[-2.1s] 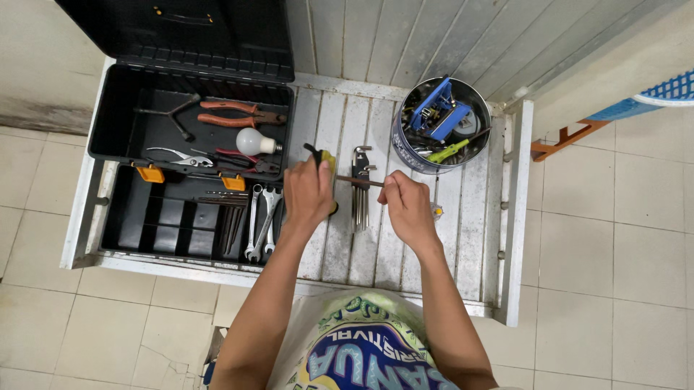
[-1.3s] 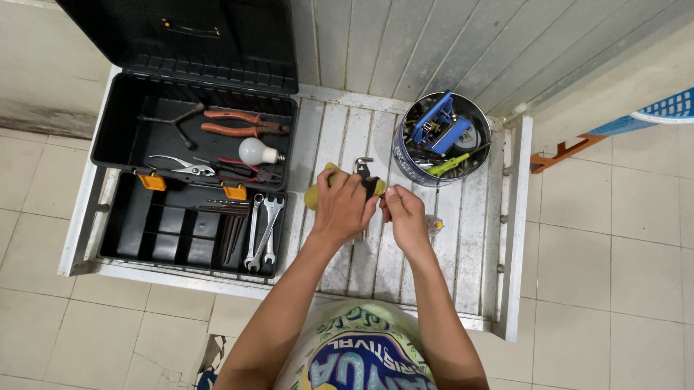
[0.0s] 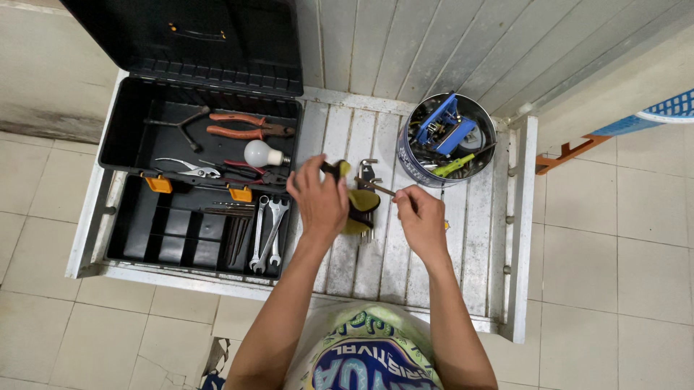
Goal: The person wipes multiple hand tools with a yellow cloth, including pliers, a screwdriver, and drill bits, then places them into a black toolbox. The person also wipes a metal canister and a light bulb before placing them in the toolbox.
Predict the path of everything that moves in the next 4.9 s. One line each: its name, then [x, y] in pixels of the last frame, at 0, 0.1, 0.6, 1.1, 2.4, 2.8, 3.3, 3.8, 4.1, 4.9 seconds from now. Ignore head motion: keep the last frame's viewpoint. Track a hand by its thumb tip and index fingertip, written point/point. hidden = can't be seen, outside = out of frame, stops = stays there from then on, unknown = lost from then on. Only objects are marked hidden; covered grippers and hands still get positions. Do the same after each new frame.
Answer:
yellow cloth with black trim: [354, 199] [343, 191] [341, 175] [335, 166] [355, 192] [354, 197] [346, 186] [340, 195] [344, 186] [329, 185]
left hand: [342, 179]/[334, 181] [326, 173]/[320, 169] [387, 201]/[386, 178] [360, 186]/[355, 166] [393, 199]/[391, 174] [341, 178]/[335, 170] [391, 198]/[385, 183] [329, 179]/[327, 188] [393, 203]/[388, 178] [360, 183]/[355, 185]
right hand: [399, 192]/[396, 201] [404, 188]/[401, 197] [395, 191]/[388, 203] [399, 190]/[396, 194] [396, 193]/[389, 194] [412, 185]/[404, 193] [395, 193]/[389, 201] [403, 191]/[397, 188] [397, 194]/[389, 193] [399, 196]/[395, 186]

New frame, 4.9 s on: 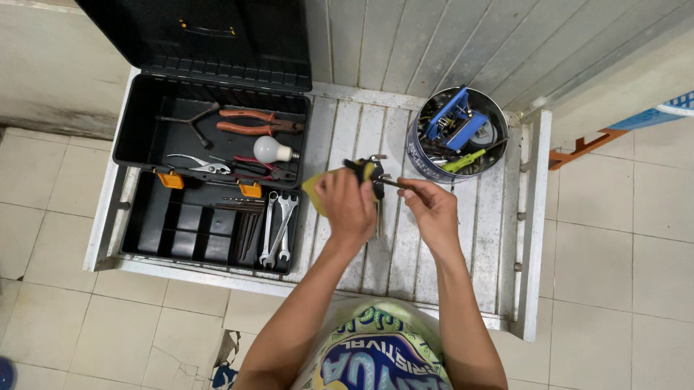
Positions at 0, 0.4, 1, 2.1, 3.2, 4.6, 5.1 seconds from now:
yellow cloth with black trim: [336, 182] [356, 191] [368, 185] [346, 179] [350, 162] [321, 196] [264, 180]
rusty brown drill bit: [397, 184] [394, 188] [390, 194] [403, 185] [394, 184] [364, 194] [295, 182]
left hand: [367, 180]/[362, 183] [394, 193]/[386, 188] [373, 191]/[363, 194] [355, 183]/[350, 185] [369, 181]/[364, 176] [311, 185]/[307, 188] [254, 181]/[261, 181]
right hand: [406, 193]/[402, 183] [403, 191]/[400, 185] [399, 196]/[396, 193] [430, 184]/[425, 193] [415, 186]/[411, 195] [396, 184]/[392, 195] [299, 189]/[291, 177]

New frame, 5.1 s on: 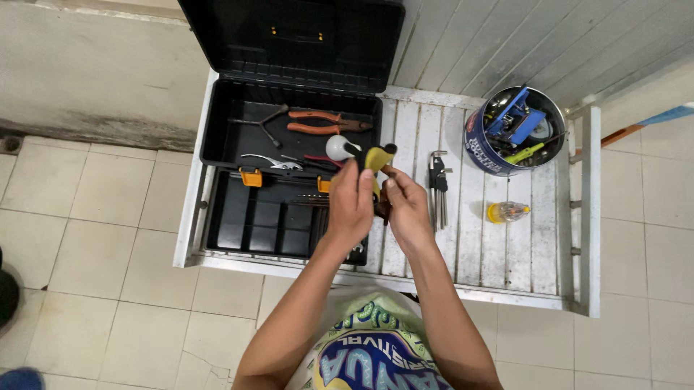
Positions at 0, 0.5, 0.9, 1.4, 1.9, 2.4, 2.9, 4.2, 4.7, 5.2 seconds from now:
yellow cloth with black trim: [374, 168] [310, 184] [159, 141] [203, 149] [212, 160] [202, 150] [206, 156] [197, 148] [192, 195] [192, 230]
rusty brown drill bit: [384, 173] [347, 174] [301, 111] [290, 133] [286, 147] [289, 139] [289, 138] [286, 133] [281, 196] [268, 210]
left hand: [368, 169]/[368, 170] [291, 159]/[298, 162] [249, 113]/[232, 96] [269, 136]/[265, 124] [267, 146]/[267, 132] [243, 119]/[243, 103] [262, 118]/[254, 119] [267, 128]/[268, 120] [260, 201]/[260, 188] [247, 222]/[241, 214]
right hand: [389, 179]/[378, 168] [344, 182]/[344, 172] [319, 135]/[323, 120] [304, 137]/[309, 132] [296, 152]/[296, 146] [307, 145]/[306, 141] [309, 142]/[303, 138] [304, 143]/[307, 138] [303, 198]/[303, 192] [282, 212]/[285, 213]

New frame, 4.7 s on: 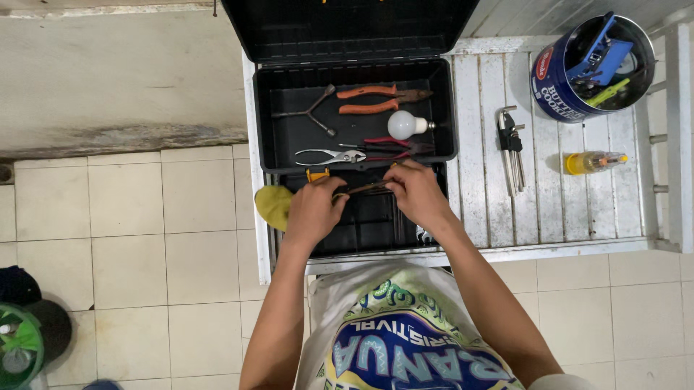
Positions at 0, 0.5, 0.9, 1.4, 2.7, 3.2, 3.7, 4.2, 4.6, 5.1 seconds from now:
yellow cloth with black trim: [278, 206] [278, 244] [286, 262] [284, 252] [291, 251] stops
rusty brown drill bit: [367, 187] [346, 199] [316, 209] [318, 210] [360, 189] [373, 188] [367, 183] hidden hidden hidden
left hand: [348, 197]/[344, 183] [333, 221]/[323, 214] [298, 238]/[287, 224] [300, 216]/[291, 208] [338, 203]/[338, 190] [351, 193]/[350, 183] [353, 190]/[342, 189] [347, 192]/[344, 180] [354, 201]/[359, 184] [355, 201]/[365, 181]
right hand: [388, 184]/[387, 178] [356, 201]/[357, 201] [312, 206]/[312, 205] [318, 206]/[316, 199] [381, 192]/[382, 186] [399, 195]/[392, 185] [395, 211]/[378, 181] [379, 211]/[365, 185] [382, 212]/[378, 187] [385, 208]/[379, 185]

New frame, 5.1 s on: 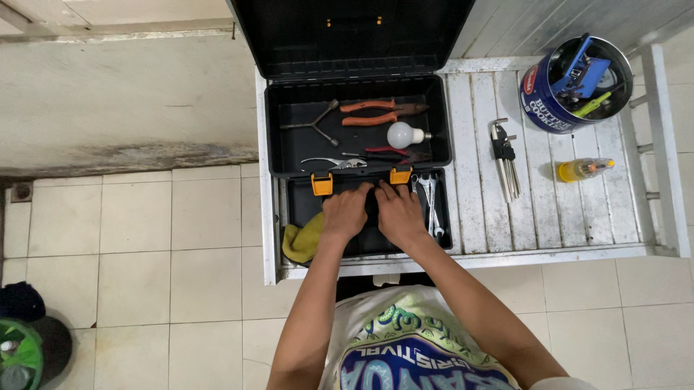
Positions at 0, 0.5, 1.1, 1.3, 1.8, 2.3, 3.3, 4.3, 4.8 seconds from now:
yellow cloth with black trim: [303, 239] [303, 245] [466, 198] [524, 198] [570, 176] [559, 143] [590, 99] [561, 129] [506, 154]
left hand: [357, 203]/[367, 185] [327, 205]/[317, 200] [487, 176]/[474, 170] [523, 179]/[508, 172] [568, 172]/[557, 170] [556, 117]/[549, 120] [607, 128]/[594, 111] [600, 137]/[586, 121] [546, 155]/[539, 144]
right hand: [386, 211]/[380, 189] [402, 200]/[391, 187] [465, 191]/[454, 181] [519, 170]/[511, 163] [577, 157]/[575, 145] [579, 111]/[584, 100] [585, 126]/[584, 128] [576, 140]/[571, 139] [599, 134]/[592, 129]

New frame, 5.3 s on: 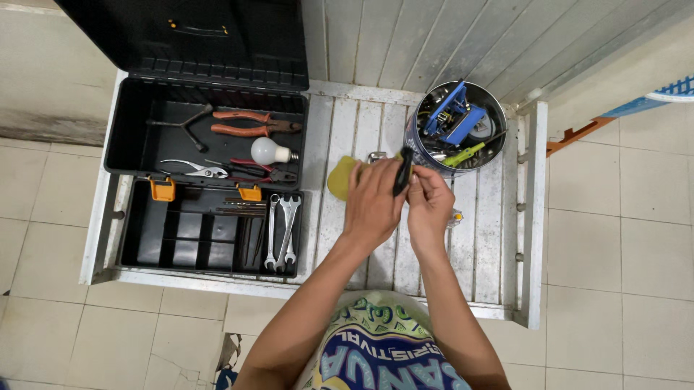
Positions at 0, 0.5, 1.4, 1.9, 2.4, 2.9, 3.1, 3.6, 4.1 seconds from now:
yellow cloth with black trim: [363, 175] [352, 196] [380, 155] [359, 187] [348, 170] [345, 186] [329, 175] [350, 194] [331, 183]
shiny steel drill bit: [405, 178] [401, 174] [404, 186] [386, 187] [385, 185] [384, 184] [388, 178] [408, 178] [394, 193]
left hand: [404, 188]/[396, 161] [380, 193]/[380, 182] [391, 188]/[391, 164] [360, 180]/[354, 176] [392, 186]/[387, 169] [347, 180]/[342, 175] [334, 170]/[330, 157] [392, 191]/[390, 178] [344, 185]/[347, 167]
right hand: [414, 175]/[410, 168] [403, 180]/[401, 171] [396, 187]/[384, 181] [400, 182]/[394, 196] [397, 182]/[390, 179] [399, 191]/[396, 184] [406, 187]/[404, 179] [413, 181]/[415, 171] [409, 185]/[410, 168]

